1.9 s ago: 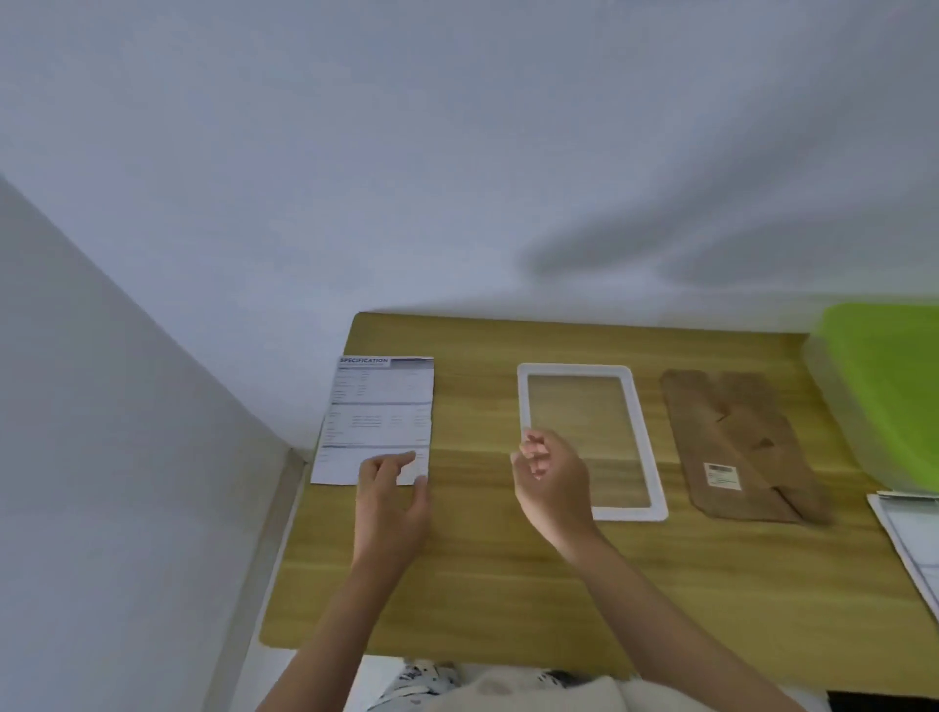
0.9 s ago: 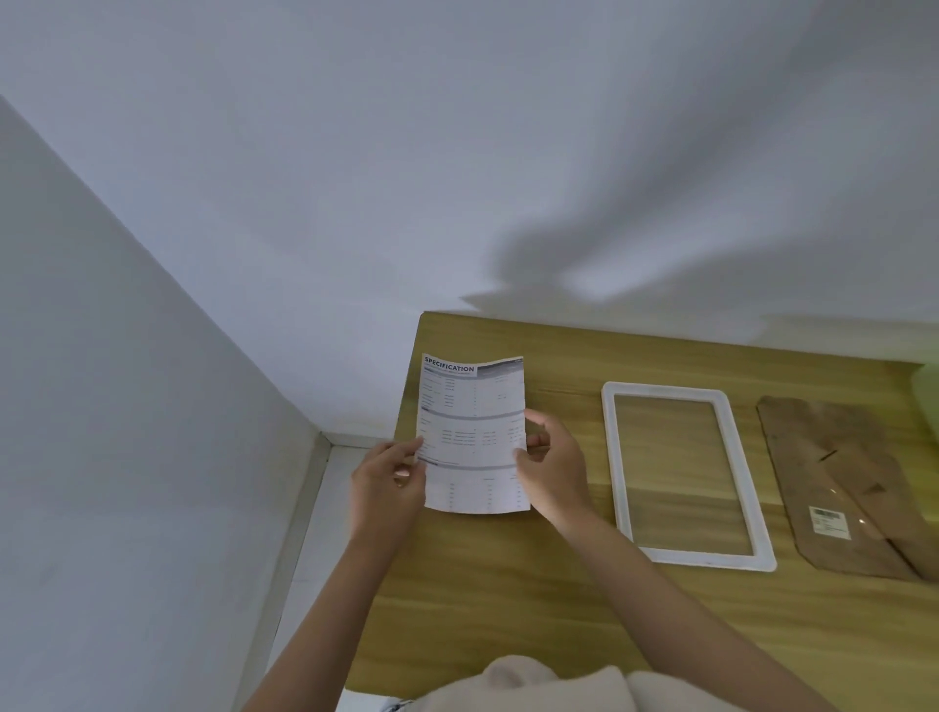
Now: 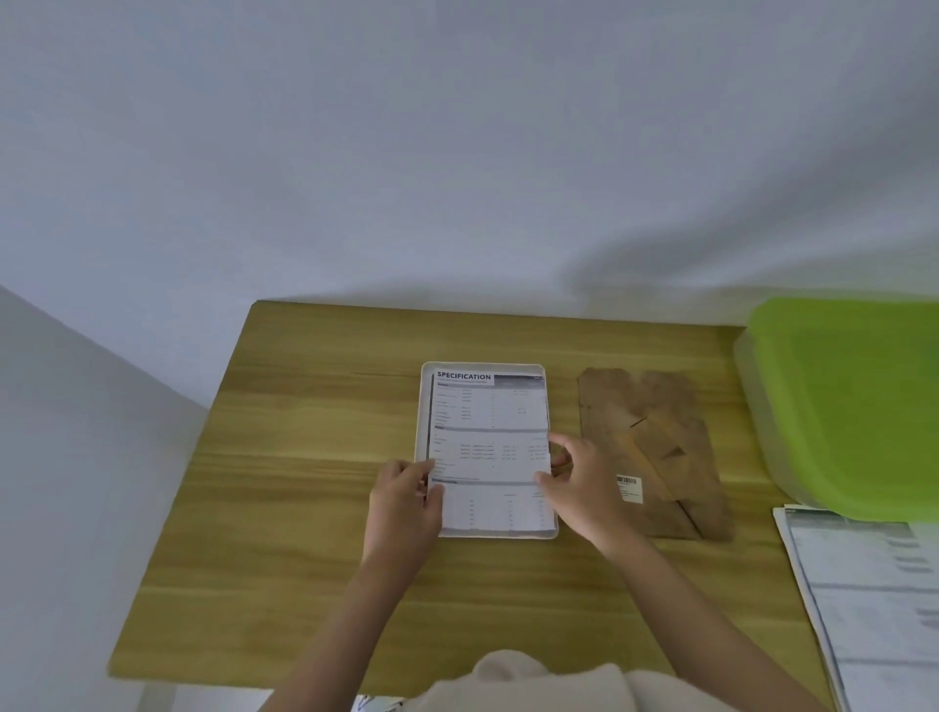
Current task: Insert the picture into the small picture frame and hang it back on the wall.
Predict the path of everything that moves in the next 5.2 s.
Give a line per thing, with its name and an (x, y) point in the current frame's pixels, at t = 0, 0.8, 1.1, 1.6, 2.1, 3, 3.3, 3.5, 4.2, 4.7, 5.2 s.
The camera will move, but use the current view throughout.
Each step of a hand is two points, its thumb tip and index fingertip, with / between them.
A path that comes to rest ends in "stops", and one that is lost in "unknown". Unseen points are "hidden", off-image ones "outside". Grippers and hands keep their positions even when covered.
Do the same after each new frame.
brown frame backing board: (650, 451) (650, 451) (650, 451) (646, 453) (641, 452) (477, 441) (478, 441) stops
left hand: (437, 484)/(431, 458) (439, 484)/(425, 458) (456, 480)/(441, 450) (632, 503)/(608, 476) (601, 503)/(584, 457) (414, 489)/(409, 449) (409, 483)/(410, 443) (407, 483)/(414, 447) (412, 480)/(425, 434) (420, 398)/(424, 367) (421, 401)/(427, 369)
right hand: (540, 472)/(539, 435) (532, 468)/(540, 429) (548, 462)/(559, 430) (689, 482)/(713, 462) (686, 468)/(716, 451) (512, 452)/(546, 432) (509, 456)/(545, 435) (510, 460)/(544, 434) (513, 477)/(538, 433) (527, 393)/(533, 363) (526, 396)/(531, 369)

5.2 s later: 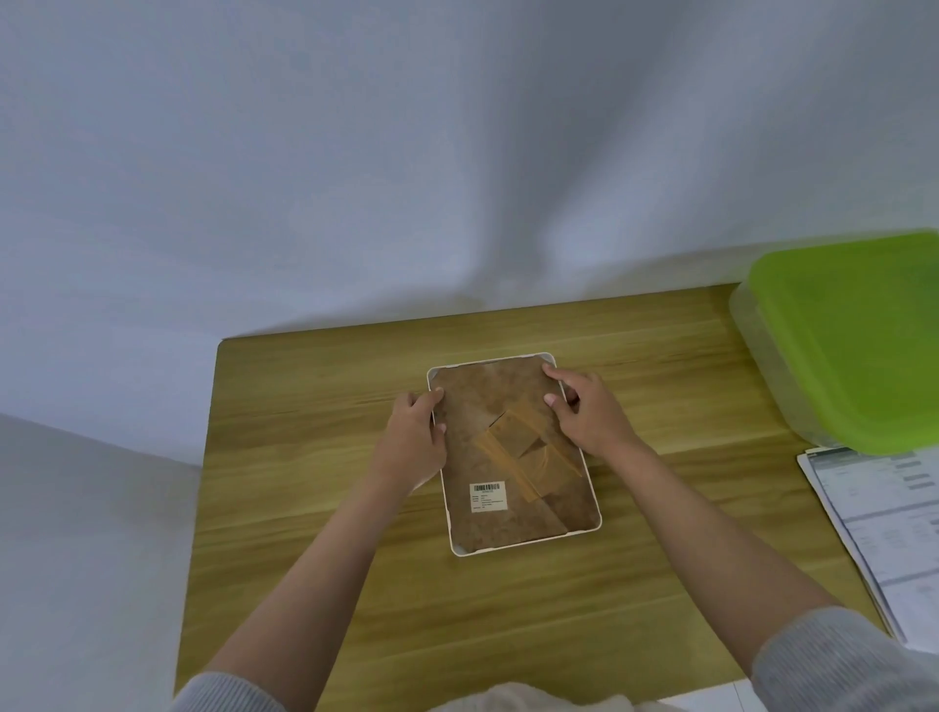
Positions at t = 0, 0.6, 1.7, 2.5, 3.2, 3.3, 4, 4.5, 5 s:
car picture sheet with specification text on back: hidden hidden hidden (501, 400) (526, 392) (551, 376) outside hidden hidden
small white picture frame: (509, 451) (507, 450) (516, 417) (507, 400) (526, 392) (551, 376) outside hidden hidden
brown frame backing board: (509, 451) (507, 450) (516, 416) hidden hidden hidden hidden hidden hidden
left hand: (440, 420)/(438, 384) (442, 419)/(441, 370) (451, 511)/(449, 437) (524, 529)/(514, 464) (474, 514)/(417, 416) (506, 514)/(435, 400) outside unknown
right hand: (547, 393)/(544, 362) (554, 402)/(536, 363) (568, 464)/(587, 407) (497, 411)/(551, 310) (617, 409)/(638, 343) (650, 395)/(672, 332) outside unknown

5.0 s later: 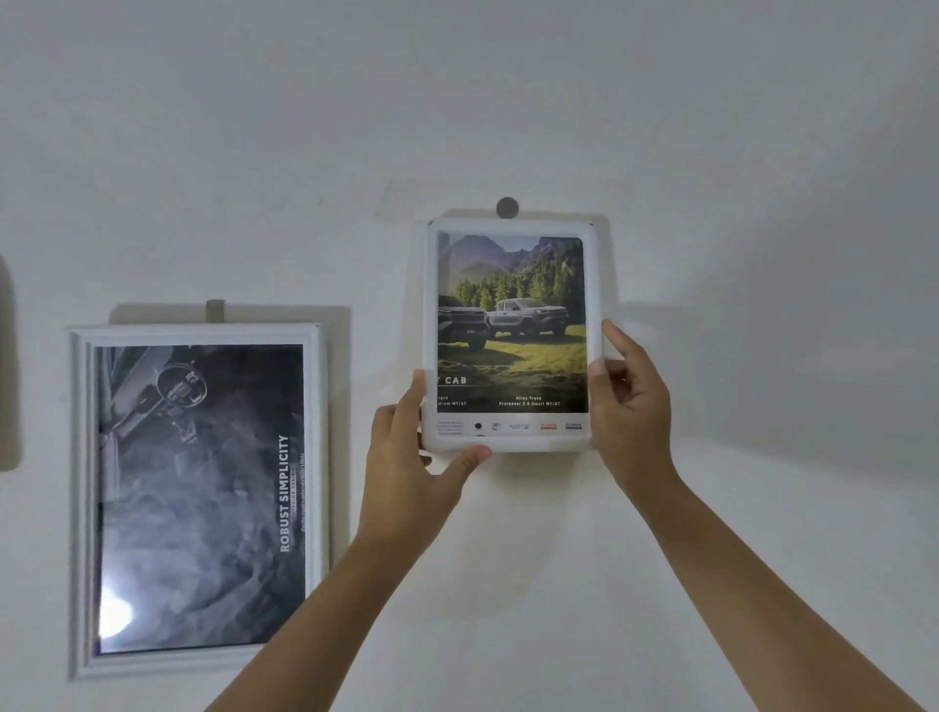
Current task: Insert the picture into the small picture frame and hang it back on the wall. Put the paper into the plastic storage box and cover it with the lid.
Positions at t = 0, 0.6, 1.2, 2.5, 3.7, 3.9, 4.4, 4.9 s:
left hand: (484, 448)/(423, 366) (482, 449)/(419, 379) outside outside outside outside unknown
right hand: (597, 362)/(604, 324) (571, 396)/(603, 351) outside/(720, 708) outside outside outside unknown

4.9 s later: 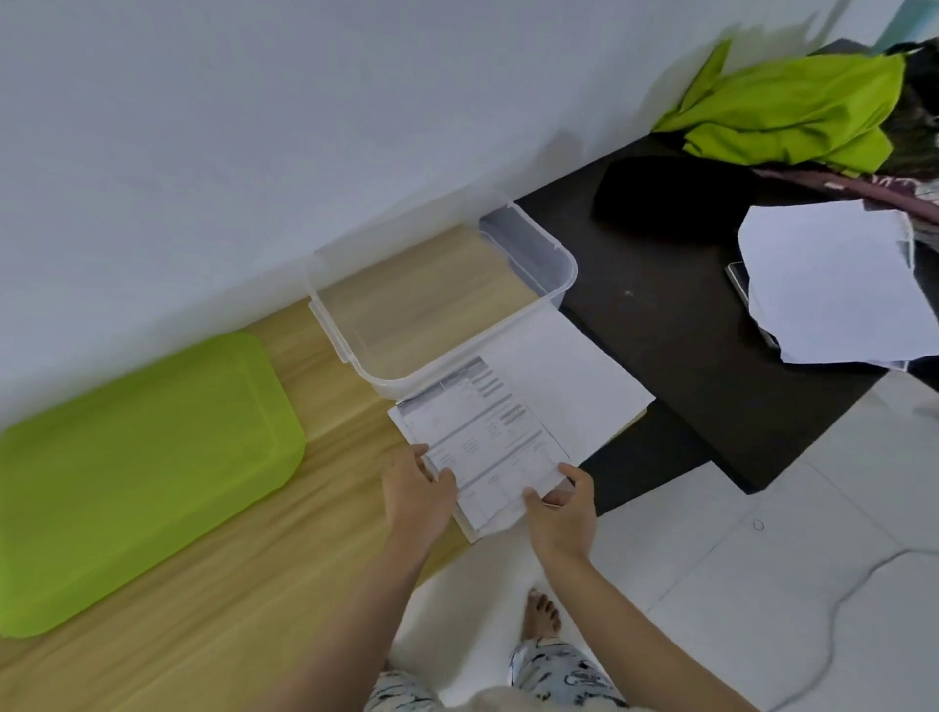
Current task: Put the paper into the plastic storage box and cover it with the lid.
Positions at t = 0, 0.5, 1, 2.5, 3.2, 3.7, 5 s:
green plastic lid: (132, 473) (132, 473) (132, 473) (132, 473) (169, 466) (158, 458) (444, 292)
stack of white papers: (516, 415) (550, 421) (602, 359) (445, 296) stops
left hand: (446, 471)/(425, 447) (480, 478)/(459, 456) (520, 416)/(496, 384) (332, 345)/(312, 323) (49, 563)/outside (3, 557)/outside (366, 346)/(341, 328)
right hand: (530, 489)/(560, 465) (572, 495)/(615, 460) (627, 441)/(695, 399) (427, 333)/(431, 308) (251, 429)/(274, 387) (224, 415)/(253, 364) (518, 247)/(527, 221)

